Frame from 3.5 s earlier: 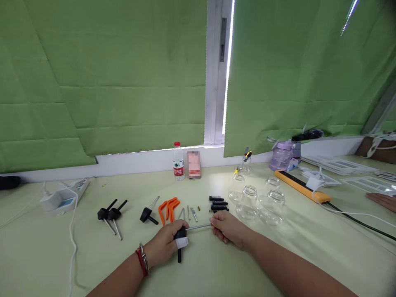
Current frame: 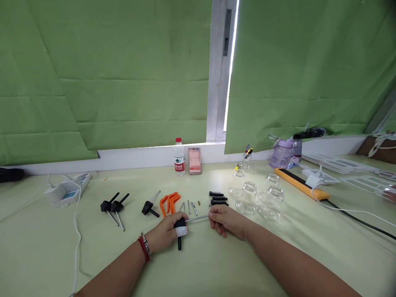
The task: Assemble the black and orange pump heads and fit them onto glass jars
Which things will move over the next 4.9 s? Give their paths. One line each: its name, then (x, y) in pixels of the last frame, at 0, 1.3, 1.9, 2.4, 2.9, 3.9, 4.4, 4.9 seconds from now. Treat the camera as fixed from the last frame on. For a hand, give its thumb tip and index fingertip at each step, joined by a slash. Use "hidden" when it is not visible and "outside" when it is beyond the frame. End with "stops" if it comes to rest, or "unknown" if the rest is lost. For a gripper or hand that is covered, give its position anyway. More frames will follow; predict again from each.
black pump head with metal rod: (182, 224) (127, 200) (136, 208) stops
black pump head with metal rod: (117, 207) (117, 207) (117, 207) (117, 207) (123, 199) (185, 216) (184, 222) (181, 229)
left hand: (189, 229)/(189, 226) (133, 201)/(132, 195) (129, 200)/(130, 195) (128, 205)/(122, 197) (125, 201)/(127, 195) (183, 218)/(182, 217) (184, 231)/(182, 202) (184, 235)/(191, 221)
right hand: (208, 214)/(212, 220) (207, 214)/(210, 221) (207, 215)/(210, 221) (207, 217)/(210, 221) (207, 217)/(210, 221) (198, 238)/(198, 239) (207, 224)/(211, 230) (205, 209)/(204, 211)

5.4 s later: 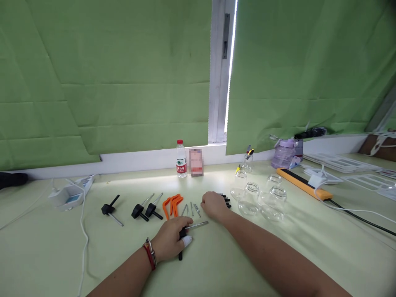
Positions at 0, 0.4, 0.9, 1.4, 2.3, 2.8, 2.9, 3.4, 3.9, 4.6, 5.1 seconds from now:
small metal nut: (204, 207) (205, 208) (214, 219) (214, 219) (214, 220) hidden hidden hidden hidden hidden hidden
right hand: (204, 204)/(204, 206) (208, 209)/(207, 213) (213, 219)/(215, 222) (214, 217)/(216, 221) (213, 220)/(214, 219) (216, 222)/(216, 223) (216, 221)/(216, 224) (215, 218)/(220, 227) (215, 223)/(215, 224) (214, 219)/(214, 221) (214, 214)/(216, 225)

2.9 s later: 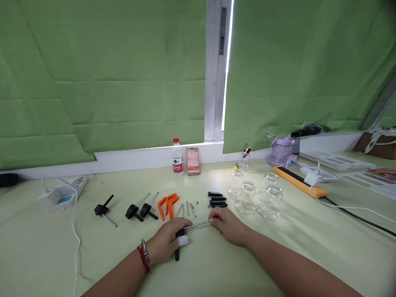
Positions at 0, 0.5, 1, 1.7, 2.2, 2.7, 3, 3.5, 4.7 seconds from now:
black pump head with metal rod: (181, 233) (181, 233) (181, 233) (181, 228) (181, 229) (182, 228) (183, 225) stops
left hand: (189, 238)/(193, 228) (189, 238)/(194, 228) (188, 238)/(193, 228) (188, 235)/(189, 227) (189, 236)/(189, 229) (185, 237)/(191, 222) (187, 230)/(192, 224) (187, 229)/(191, 222) (186, 229)/(190, 221)
right hand: (212, 220)/(212, 224) (211, 218)/(216, 227) (211, 222)/(211, 223) (210, 219)/(210, 221) (210, 214)/(211, 224) (210, 217)/(213, 222) (211, 210)/(213, 223) stops

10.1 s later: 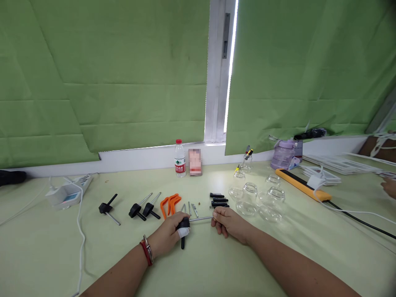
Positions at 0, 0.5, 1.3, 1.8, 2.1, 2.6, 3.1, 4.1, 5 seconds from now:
black pump head with metal rod: (184, 224) (153, 195) (124, 205) (123, 208) stops
black pump head with metal rod: (105, 208) (105, 208) (105, 208) (103, 206) (116, 201) (159, 187) (193, 208) (178, 230) (177, 228)
small metal nut: (199, 203) (199, 203) (199, 203) (199, 203) (199, 203) (199, 203) (199, 203) (199, 203) (200, 193)
left hand: (188, 228)/(193, 221) (156, 196)/(155, 187) (129, 204)/(126, 201) (116, 202)/(112, 202) unknown
right hand: (212, 212)/(215, 223) (213, 208)/(215, 222) (213, 209)/(215, 223) (213, 209)/(215, 223) (213, 209)/(215, 223) (210, 215)/(210, 226) (206, 222)/(205, 231) (208, 210)/(204, 211) (205, 196)/(200, 196)

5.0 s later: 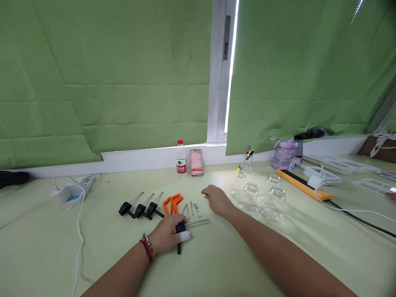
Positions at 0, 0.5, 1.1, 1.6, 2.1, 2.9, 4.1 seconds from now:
small metal nut: (202, 193) (215, 213) (213, 215) (212, 217) hidden hidden hidden
right hand: (207, 196)/(202, 196) (213, 211)/(216, 215) (212, 215)/(215, 218) (212, 216)/(213, 219) (212, 215)/(214, 219) (211, 216)/(214, 222) (211, 216)/(215, 222)

